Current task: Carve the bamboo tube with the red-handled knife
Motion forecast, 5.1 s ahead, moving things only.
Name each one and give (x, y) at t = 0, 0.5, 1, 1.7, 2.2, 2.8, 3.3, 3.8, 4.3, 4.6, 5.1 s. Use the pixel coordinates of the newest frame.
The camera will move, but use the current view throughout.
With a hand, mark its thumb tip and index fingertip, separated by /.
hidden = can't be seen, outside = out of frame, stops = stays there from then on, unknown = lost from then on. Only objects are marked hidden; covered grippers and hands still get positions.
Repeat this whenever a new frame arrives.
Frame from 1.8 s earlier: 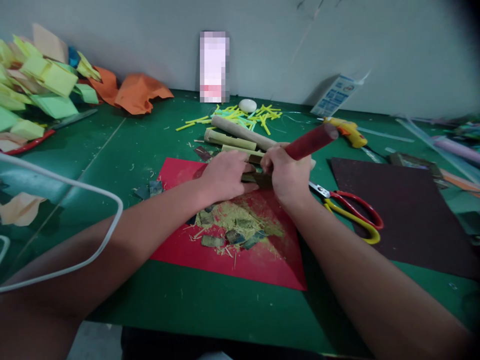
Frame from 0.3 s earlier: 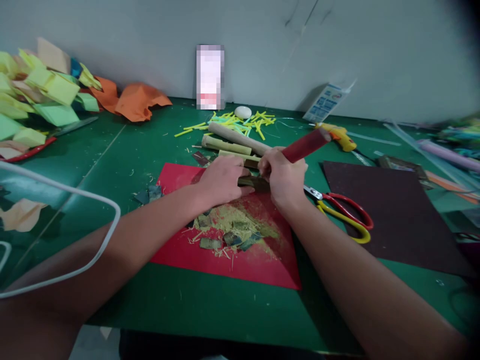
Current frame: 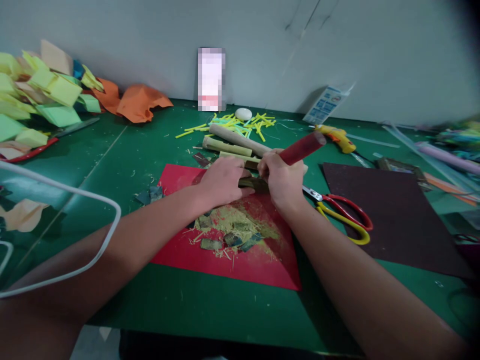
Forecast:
red-handled knife: (293, 153) (291, 154) (293, 156) (289, 156) (295, 153) (291, 153) (294, 154) (292, 153) (284, 152) (292, 155) (304, 155)

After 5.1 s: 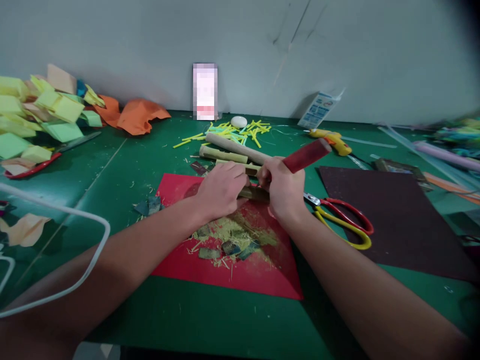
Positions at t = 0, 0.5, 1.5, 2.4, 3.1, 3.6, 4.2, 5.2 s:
red-handled knife: (295, 162) (298, 167) (273, 162) (283, 161) (286, 160) (289, 158) (287, 159) (289, 154)
left hand: (249, 196)/(242, 187) (240, 189)/(242, 187) unknown
right hand: (265, 166)/(267, 177) (266, 167)/(267, 180) (252, 165)/(259, 173) (258, 166)/(261, 175) (260, 163)/(261, 175) (259, 166)/(263, 177) (258, 158)/(266, 154) (264, 158)/(271, 152)

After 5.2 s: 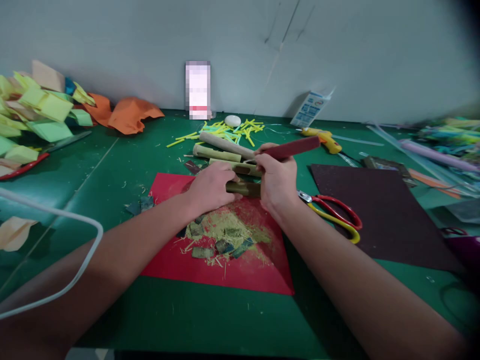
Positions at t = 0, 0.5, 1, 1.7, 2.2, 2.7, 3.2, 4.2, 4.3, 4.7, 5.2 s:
red-handled knife: (281, 152) (284, 149) (279, 150) (265, 151) (261, 151) (267, 152) (273, 151) (304, 161) (305, 160) (308, 163) (308, 165)
left hand: (239, 194)/(236, 184) (239, 195)/(236, 185) (239, 195)/(236, 185) (240, 195)/(236, 185) (239, 196)/(239, 183) (240, 194)/(238, 186) (240, 193)/(234, 186) (234, 186)/(236, 179) stops
right hand: (256, 156)/(263, 150) (263, 148)/(258, 165) (256, 150)/(254, 169) (246, 161)/(250, 170) (238, 154)/(247, 168) (244, 165)/(250, 171) (248, 160)/(251, 174) (273, 148)/(272, 169) (274, 147)/(273, 169) stops

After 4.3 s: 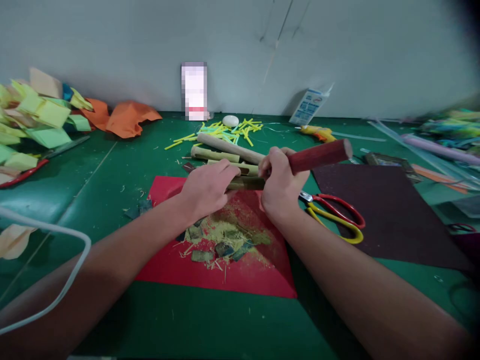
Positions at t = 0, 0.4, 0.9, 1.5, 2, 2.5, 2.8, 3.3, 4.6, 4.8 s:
red-handled knife: (304, 160) (306, 162) (307, 165) (305, 161) (286, 158) (263, 153) (263, 153) (258, 159) (268, 165) (263, 167)
dark green bamboo tube: (241, 183) (242, 182) (239, 181) (240, 184) (235, 189) stops
left hand: (232, 187)/(236, 175) (235, 189)/(236, 179) (236, 186)/(237, 179) (238, 191)/(239, 179) (229, 196)/(229, 189) (235, 200)/(236, 191) (237, 200)/(234, 191) (235, 199)/(232, 190) (236, 198)/(228, 188) (236, 198)/(228, 190)
right hand: (271, 147)/(271, 169) (274, 148)/(272, 170) (274, 149)/(271, 171) (273, 147)/(272, 170) (253, 161)/(254, 174) (239, 167)/(240, 179) (238, 165)/(240, 178) (238, 166)/(235, 158) (242, 162)/(246, 171) (236, 167)/(241, 173)

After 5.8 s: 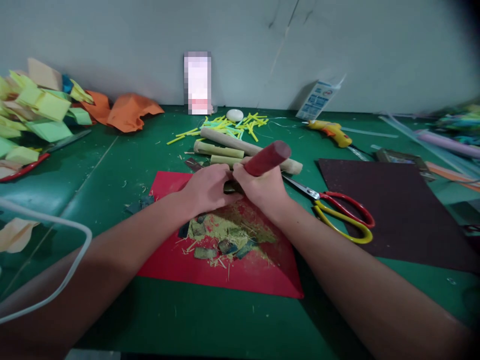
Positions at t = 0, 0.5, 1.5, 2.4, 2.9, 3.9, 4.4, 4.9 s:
red-handled knife: (261, 163) (262, 157) (264, 159) (273, 163) (272, 163) (272, 159) stops
right hand: (234, 167)/(242, 176) (239, 167)/(242, 172) (239, 164)/(247, 173) (244, 164)/(254, 178) (243, 163)/(252, 177) (244, 163)/(250, 175) (243, 168)/(246, 179) (244, 164)/(249, 176)

